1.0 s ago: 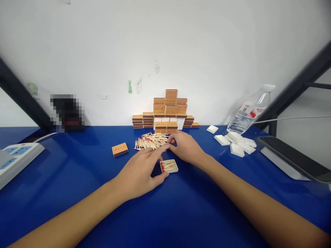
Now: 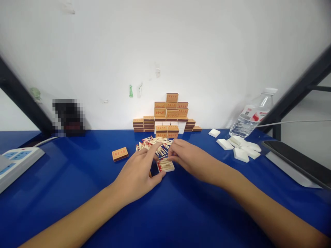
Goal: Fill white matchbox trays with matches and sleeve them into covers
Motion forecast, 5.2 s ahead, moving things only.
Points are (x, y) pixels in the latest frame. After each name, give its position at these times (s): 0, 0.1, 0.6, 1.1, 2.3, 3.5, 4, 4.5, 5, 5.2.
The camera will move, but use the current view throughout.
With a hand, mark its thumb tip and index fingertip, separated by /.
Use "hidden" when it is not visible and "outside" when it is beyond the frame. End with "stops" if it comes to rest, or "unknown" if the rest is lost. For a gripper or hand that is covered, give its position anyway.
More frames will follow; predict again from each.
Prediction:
left hand: (162, 170)/(164, 143) (163, 171)/(165, 144) (161, 167)/(157, 165) (156, 164)/(155, 168) (159, 164)/(160, 167) (162, 166)/(159, 172) (169, 173)/(161, 172) (167, 176)/(162, 171) (168, 177)/(159, 174) (169, 175)/(162, 172)
right hand: (172, 156)/(172, 161) (169, 161)/(169, 166) (173, 159)/(182, 164) (172, 163)/(177, 167) (168, 168)/(172, 172) (169, 166)/(172, 169) (170, 165)/(174, 168) (170, 167)/(170, 167) (167, 167)/(168, 170) (164, 166)/(170, 173)

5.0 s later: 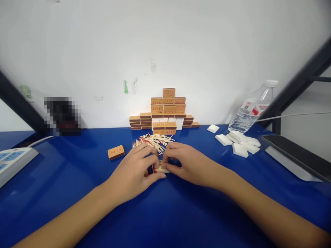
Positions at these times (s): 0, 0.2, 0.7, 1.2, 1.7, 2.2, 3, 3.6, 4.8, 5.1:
small bunch of red-tipped matches: hidden hidden hidden hidden hidden hidden (170, 149) (171, 154) (172, 158) (171, 157)
left hand: (165, 175)/(156, 172) (166, 173)/(159, 170) (165, 174)/(157, 173) (167, 175)/(162, 169) (162, 173)/(160, 165) (162, 173)/(158, 165) (163, 175)/(160, 166) (162, 173)/(160, 164) (158, 161)/(161, 159) (158, 161)/(163, 156)
right hand: (165, 165)/(165, 168) (161, 164)/(167, 171) (164, 170)/(166, 173) (170, 153)/(171, 157) (177, 149)/(179, 152) (166, 159)/(169, 163) (175, 151)/(177, 152) (175, 153)/(179, 157) (173, 158)/(178, 163) (172, 155)/(177, 160)

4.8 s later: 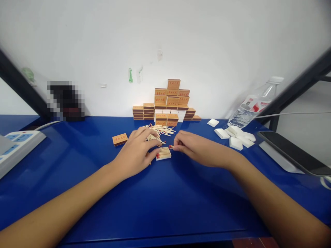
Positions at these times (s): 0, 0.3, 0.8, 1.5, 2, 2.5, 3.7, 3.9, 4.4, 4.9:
small bunch of red-tipped matches: (172, 147) (172, 146) (173, 140) (172, 139) (173, 139) (173, 140) (173, 141) (169, 140) (159, 151) hidden
left hand: (159, 148)/(162, 147) (159, 149)/(164, 145) (165, 149)/(162, 151) (166, 153)/(165, 156) (165, 150)/(162, 155) (168, 154)/(164, 158) (166, 158)/(170, 152) (162, 159)/(160, 144) (162, 157)/(166, 137) (163, 158)/(166, 140)
right hand: (173, 146)/(178, 151) (173, 144)/(177, 149) (175, 139)/(180, 144) (175, 139)/(179, 143) (175, 139)/(178, 143) (174, 139)/(178, 144) (175, 139)/(178, 143) (172, 139)/(175, 143) (160, 150)/(162, 153) (166, 145)/(165, 148)

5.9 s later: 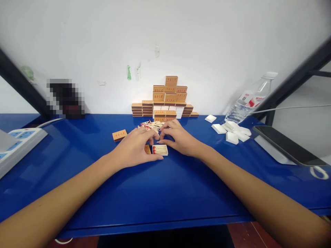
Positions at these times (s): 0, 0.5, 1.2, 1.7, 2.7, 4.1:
left hand: (164, 159)/(158, 144) (164, 157)/(155, 146) (165, 157)/(154, 150) (159, 157)/(156, 150) (160, 153)/(153, 149) (161, 155)/(155, 149)
right hand: (160, 142)/(161, 142) (165, 137)/(167, 141) (159, 144)/(162, 147) (165, 136)/(160, 138) (164, 147)/(165, 149) (165, 141)/(169, 145)

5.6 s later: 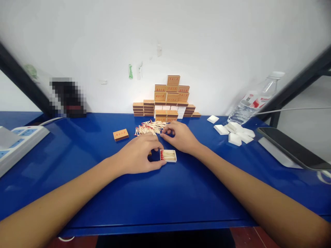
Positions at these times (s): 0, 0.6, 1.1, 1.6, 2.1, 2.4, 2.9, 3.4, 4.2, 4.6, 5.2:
white matchbox tray: (168, 156) (164, 149) stops
few red-tipped matches: hidden (168, 135) (168, 138) (172, 138) (172, 138) (172, 138) (162, 145) (162, 145) (162, 145) (162, 145) hidden
left hand: (165, 162)/(163, 154) (162, 155)/(159, 149) stops
right hand: (162, 134)/(163, 135) (173, 134)/(175, 137) (171, 136)/(173, 139) (173, 134)/(177, 138) (172, 136)/(176, 139) (172, 136)/(177, 140) (163, 145)/(166, 147) (163, 145)/(165, 148) (163, 146)/(169, 149) (163, 145)/(169, 148) (164, 144)/(163, 146)

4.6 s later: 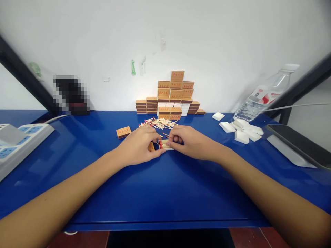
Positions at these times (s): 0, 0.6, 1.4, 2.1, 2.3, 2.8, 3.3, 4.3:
white matchbox tray: (167, 145) (166, 145) (166, 145) (166, 140) (166, 140) (167, 136) (168, 132) (169, 143)
orange matchbox cover: (151, 146) (151, 146) (148, 146) (150, 141) (151, 140) (152, 137) (154, 133) (156, 141)
left hand: (166, 151)/(161, 145) (165, 151)/(161, 145) (157, 150)/(152, 137) (150, 146)/(151, 141) (152, 146)/(154, 140) (153, 146)/(155, 135) (153, 143)/(156, 130) (156, 148)/(158, 137)
right hand: (167, 143)/(174, 146) (168, 142)/(167, 144) (171, 143)/(165, 139) (169, 147)/(166, 138) (170, 146)/(165, 138) (170, 142)/(166, 131) (170, 139)/(168, 131) (169, 136)/(173, 139)

